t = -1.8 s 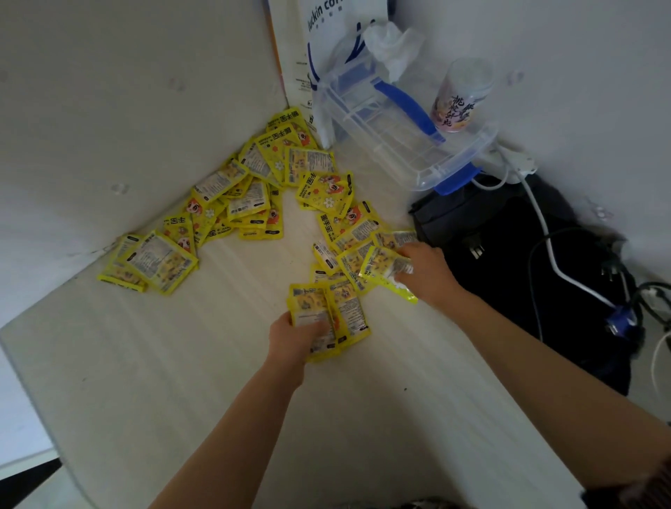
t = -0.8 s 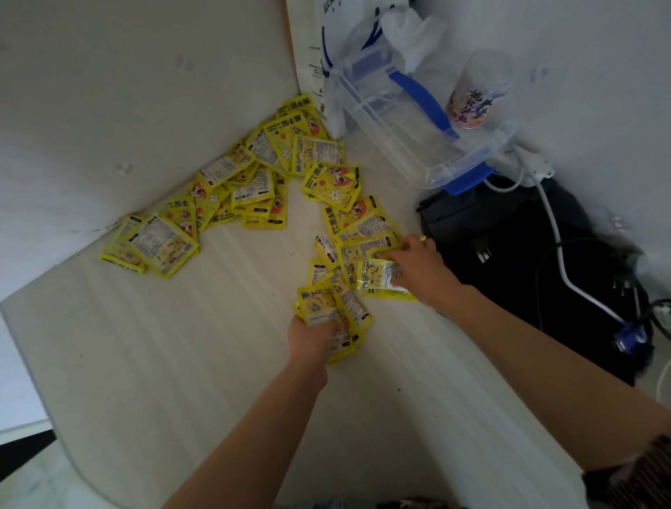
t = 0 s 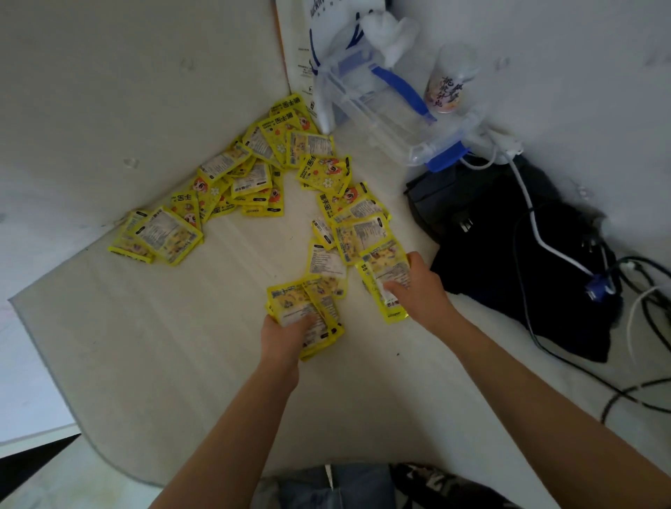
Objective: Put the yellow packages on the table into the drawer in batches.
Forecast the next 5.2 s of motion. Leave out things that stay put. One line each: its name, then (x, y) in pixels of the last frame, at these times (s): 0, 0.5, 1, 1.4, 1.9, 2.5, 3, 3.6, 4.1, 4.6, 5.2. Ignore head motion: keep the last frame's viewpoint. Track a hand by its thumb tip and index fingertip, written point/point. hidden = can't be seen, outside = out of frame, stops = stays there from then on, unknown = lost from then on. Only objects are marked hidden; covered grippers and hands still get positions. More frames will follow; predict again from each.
bunch of yellow packets: (304, 315) (293, 365) (333, 474) outside outside outside outside outside outside outside outside
bunch of yellow packets: (386, 278) (382, 385) outside outside outside outside outside outside outside outside outside
left hand: (316, 318)/(302, 308) (294, 384)/(291, 364) outside/(338, 483) outside outside outside outside outside outside outside outside
right hand: (386, 281)/(397, 269) (369, 401)/(384, 392) outside outside outside outside outside outside outside outside outside

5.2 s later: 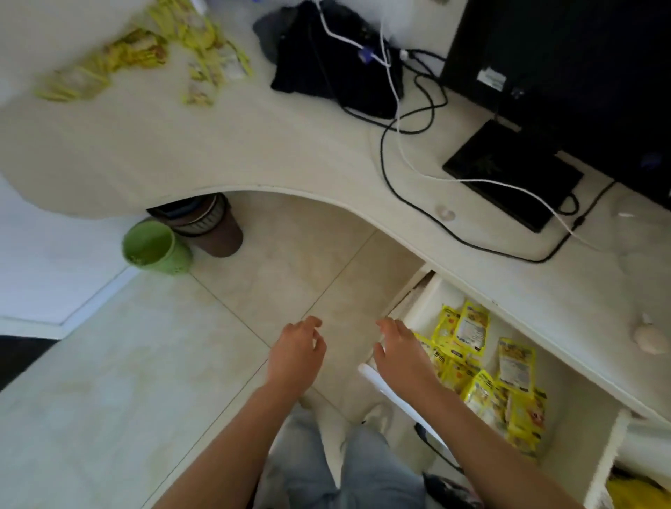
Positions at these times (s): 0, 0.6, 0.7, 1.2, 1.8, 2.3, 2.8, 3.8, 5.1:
bunch of yellow packets: (82, 80) (82, 80) (82, 80) (82, 80) (82, 80) (81, 75) (92, 92) (97, 82) (106, 86)
bunch of yellow packets: (199, 92) (199, 92) (199, 92) (199, 92) (199, 92) (199, 90) (204, 95) (216, 72) (219, 79)
left hand: (319, 331)/(322, 318) (170, 279)/(174, 270) (157, 265)/(160, 257) (130, 179)/(133, 176) (105, 120)/(110, 120) (77, 89)/(89, 79) (79, 89)/(93, 74) (96, 61)/(87, 66) (104, 68)/(87, 64)
right hand: (379, 343)/(378, 323) (238, 266)/(242, 252) (225, 250)/(228, 236) (187, 156)/(188, 150) (178, 94)/(184, 93) (191, 79)/(217, 75) (190, 89)/(219, 68) (218, 63)/(215, 59) (216, 69)/(216, 61)

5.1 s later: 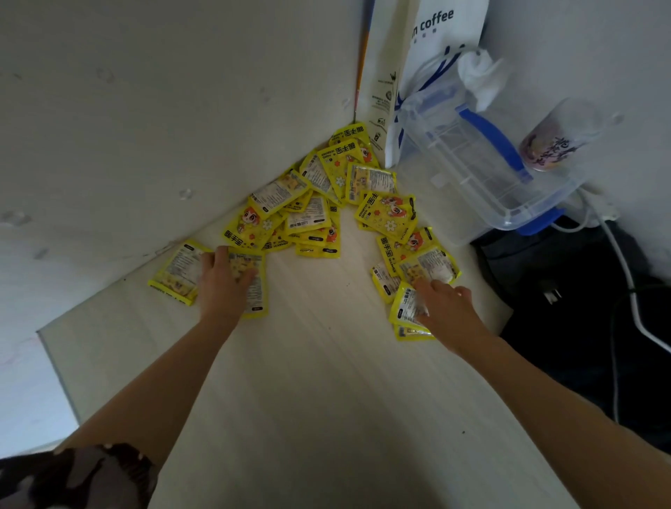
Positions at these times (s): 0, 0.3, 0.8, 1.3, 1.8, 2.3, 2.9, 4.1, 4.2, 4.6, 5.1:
bunch of yellow packets: (245, 281) (263, 268) (270, 206) (283, 220) (288, 230) (289, 250) (331, 399) outside outside outside outside
bunch of yellow packets: (412, 311) (415, 312) (422, 276) (418, 283) (417, 295) (433, 310) (437, 417) outside outside outside outside
left hand: (253, 270)/(229, 256) (272, 250)/(232, 238) (285, 196)/(270, 190) (291, 209)/(276, 203) (300, 225)/(282, 212) (300, 245)/(284, 228) (338, 390)/(331, 380) outside outside outside outside
right hand: (420, 308)/(417, 286) (417, 315)/(417, 292) (433, 276)/(430, 263) (430, 283)/(425, 265) (424, 291)/(420, 270) (431, 313)/(441, 290) (437, 422)/(452, 410) outside outside outside outside

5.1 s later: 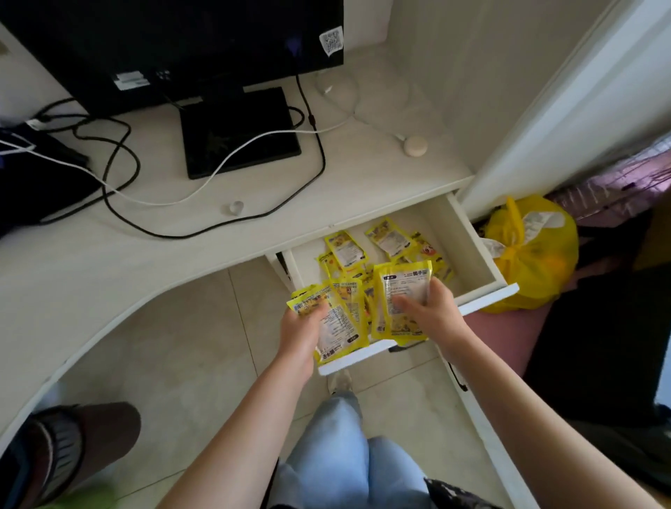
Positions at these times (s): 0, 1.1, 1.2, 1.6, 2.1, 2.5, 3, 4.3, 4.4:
bunch of yellow packets: (331, 319) (331, 276) (333, 274) (331, 278) (331, 278) (331, 278) (331, 278) hidden hidden
bunch of yellow packets: (403, 300) (373, 269) (371, 268) (368, 267) (368, 267) (368, 267) (368, 267) hidden hidden
left hand: (328, 305)/(323, 302) (331, 278)/(315, 279) (330, 282)/(318, 280) (341, 291)/(330, 284) (295, 365)/(290, 355) (217, 487)/(206, 471) outside outside outside
right hand: (393, 298)/(409, 293) (393, 263)/(391, 255) (396, 261)/(397, 249) (400, 264)/(394, 249) (349, 314)/(333, 303) (262, 403)/(246, 391) outside/(70, 500) outside outside

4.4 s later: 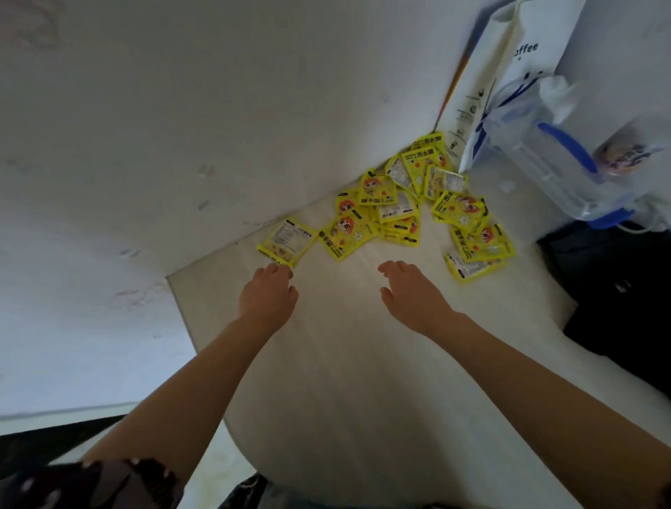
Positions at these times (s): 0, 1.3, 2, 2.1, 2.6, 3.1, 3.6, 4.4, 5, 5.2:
bunch of yellow packets: (287, 241) (300, 256) (362, 196) (367, 187) (375, 182) (373, 183) (388, 202) (399, 199) (397, 197) (399, 214)
bunch of yellow packets: (345, 235) (349, 264) (453, 210) (455, 204) (448, 211) (451, 227) (489, 249) (488, 265) (492, 268) (499, 270)
left hand: (290, 282)/(288, 272) (302, 265)/(289, 245) (371, 204)/(361, 196) (378, 193)/(370, 187) (386, 187)/(369, 185) (394, 187)/(368, 183) (402, 204)/(391, 196) (414, 198)/(392, 197) (412, 197)/(397, 198) (413, 215)/(401, 211)
right hand: (384, 286)/(381, 266) (374, 271)/(362, 255) (456, 216)/(465, 206) (460, 206)/(471, 201) (461, 209)/(464, 203) (461, 223)/(461, 219) (497, 245)/(483, 228) (489, 262)/(481, 243) (496, 266)/(493, 248) (499, 272)/(515, 264)

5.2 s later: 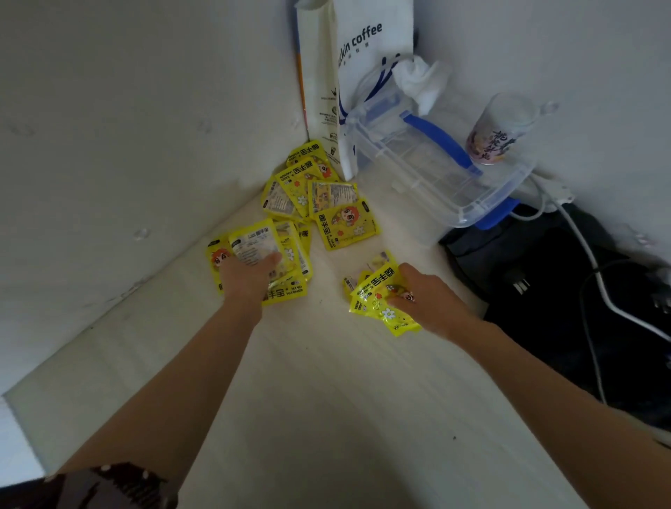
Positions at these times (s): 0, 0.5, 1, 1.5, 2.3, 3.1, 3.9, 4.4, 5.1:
bunch of yellow packets: (266, 256) (291, 393) outside outside outside outside outside outside hidden
bunch of yellow packets: (386, 298) (400, 425) outside outside outside outside outside outside hidden
left hand: (282, 254)/(268, 252) (298, 401)/(290, 391) outside outside outside outside outside outside outside
right hand: (386, 300)/(401, 287) (404, 419)/(415, 405) outside outside outside outside outside outside outside

